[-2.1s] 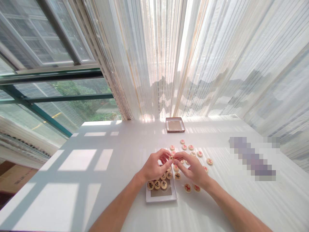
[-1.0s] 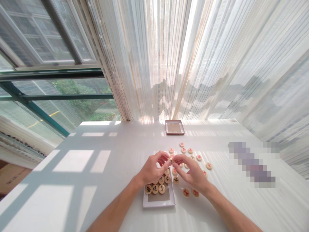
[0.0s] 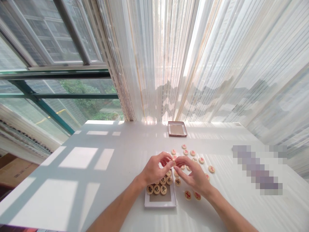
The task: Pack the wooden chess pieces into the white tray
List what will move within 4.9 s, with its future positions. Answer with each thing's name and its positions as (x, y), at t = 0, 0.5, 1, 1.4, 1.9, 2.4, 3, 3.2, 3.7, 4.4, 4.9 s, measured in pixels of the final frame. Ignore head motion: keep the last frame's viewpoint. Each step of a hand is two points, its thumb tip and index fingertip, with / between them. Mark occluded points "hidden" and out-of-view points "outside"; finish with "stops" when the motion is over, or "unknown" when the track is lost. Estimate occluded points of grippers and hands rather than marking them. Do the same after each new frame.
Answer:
round wooden chess piece with black character: (174, 162) (174, 163) (173, 163) (173, 164) (175, 163) (176, 185) (168, 188) (168, 189) (169, 190) stops
left hand: (173, 164)/(174, 161) (173, 165)/(174, 161) (172, 164)/(173, 161) (172, 163)/(173, 162) (172, 168)/(174, 163) (169, 173)/(167, 169) (169, 182)/(168, 170) (167, 188)/(168, 170) (165, 193)/(170, 170) (166, 190)/(169, 170) (173, 191)/(170, 171)
right hand: (176, 168)/(175, 164) (177, 168)/(176, 163) (177, 168)/(175, 164) (176, 168)/(174, 164) (178, 165)/(177, 164) (179, 188)/(176, 187) (171, 191)/(168, 191) (171, 190)/(171, 194) (170, 187)/(170, 193) (174, 191)/(171, 193) (197, 197)/(195, 195)

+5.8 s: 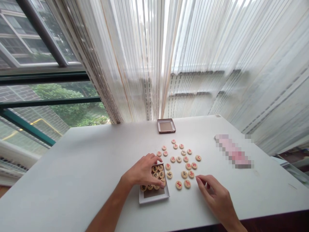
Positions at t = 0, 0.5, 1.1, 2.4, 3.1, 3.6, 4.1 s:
left hand: (164, 188)/(163, 164) (163, 193)/(164, 164) (161, 185)/(162, 165) (161, 169)/(158, 163) (158, 166)/(159, 167) (157, 165)/(158, 165) (159, 163)/(157, 164)
right hand: (199, 181)/(197, 180) (200, 180)/(197, 180) (199, 180)/(197, 179) (186, 146)/(187, 147) (183, 152)/(184, 154) (183, 152)/(183, 153) (179, 155)/(179, 158)

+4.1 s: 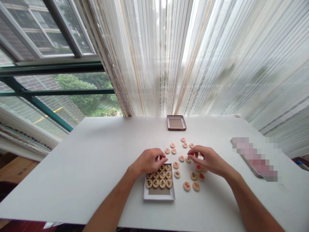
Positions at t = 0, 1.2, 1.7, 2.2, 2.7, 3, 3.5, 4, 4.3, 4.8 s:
white square tray: (159, 182) (159, 182) (159, 182) (159, 182) (159, 182) (160, 182) (155, 174) stops
left hand: (167, 160)/(165, 161) (166, 162)/(165, 162) (166, 159)/(165, 160) (166, 164)/(165, 165) (167, 164)/(165, 165) (167, 164)/(165, 165) (161, 156)/(160, 158) (158, 152)/(157, 155) (159, 153)/(158, 157) (161, 158)/(160, 159)
right hand: (190, 156)/(190, 158) (203, 148)/(201, 148) (210, 161)/(209, 158) (188, 164)/(187, 166) (201, 155)/(201, 158) (200, 148)/(199, 148) (200, 146)/(199, 147) (199, 148)/(198, 148) (193, 153)/(195, 154) (192, 150)/(193, 149)

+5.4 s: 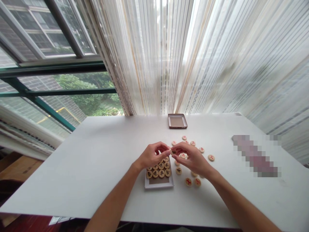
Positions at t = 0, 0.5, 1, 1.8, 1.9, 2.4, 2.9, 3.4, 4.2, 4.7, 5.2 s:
round wooden chess piece with black character: (172, 151) (172, 153) (172, 155) (172, 155) (172, 155) (172, 155) (170, 156) (163, 157) (151, 176) (149, 180) (149, 183)
left hand: (171, 152)/(170, 151) (173, 152)/(172, 151) (174, 153)/(174, 152) (173, 153)/(172, 153) (172, 154)/(173, 152) (173, 154)/(172, 154) (171, 158)/(170, 155) (166, 158)/(163, 154) (156, 178)/(159, 178) (151, 181)/(156, 183) (152, 181)/(154, 185)
right hand: (174, 156)/(172, 151) (176, 157)/(172, 149) (174, 158)/(173, 153) (175, 158)/(172, 154) (175, 158)/(172, 153) (174, 160)/(172, 156) (173, 160)/(171, 158) (175, 162)/(171, 155) (171, 175)/(168, 175) stops

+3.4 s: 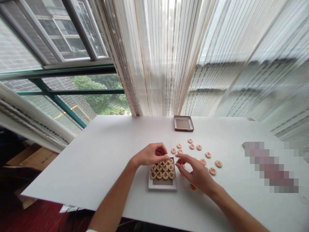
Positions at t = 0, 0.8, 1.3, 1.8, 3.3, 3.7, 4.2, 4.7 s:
round wooden chess piece with black character: (168, 159) (155, 177) (153, 180) (152, 183) stops
round wooden chess piece with black character: (195, 160) (195, 160) (195, 160) (195, 160) (195, 160) (195, 160) (195, 160) (185, 158)
left hand: (170, 160)/(168, 155) (159, 179)/(162, 179) (155, 181)/(159, 183) (155, 181)/(158, 185) (166, 157)/(166, 158) (167, 157)/(167, 159) (167, 157)/(167, 158) (178, 158)/(178, 157)
right hand: (179, 164)/(176, 157) (174, 177)/(171, 177) (174, 177)/(171, 176) (174, 177)/(172, 176) (212, 149)/(212, 150) (210, 153)/(209, 153) (195, 161)/(195, 161) (186, 162)/(186, 159)

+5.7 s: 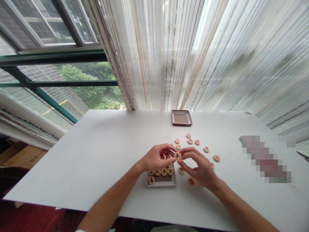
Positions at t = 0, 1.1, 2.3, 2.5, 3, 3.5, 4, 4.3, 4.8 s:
left hand: (178, 160)/(179, 153) (176, 154)/(179, 153) (175, 157)/(178, 151) (175, 156)/(178, 151) (177, 156)/(176, 154) (177, 157)/(178, 152) stops
right hand: (181, 161)/(181, 160) (180, 160)/(178, 155) (182, 159)/(178, 153) (182, 159)/(178, 154) (179, 161)/(177, 156) (181, 160)/(178, 154) (180, 159)/(180, 157) (180, 157)/(180, 158) (181, 161)/(178, 156)

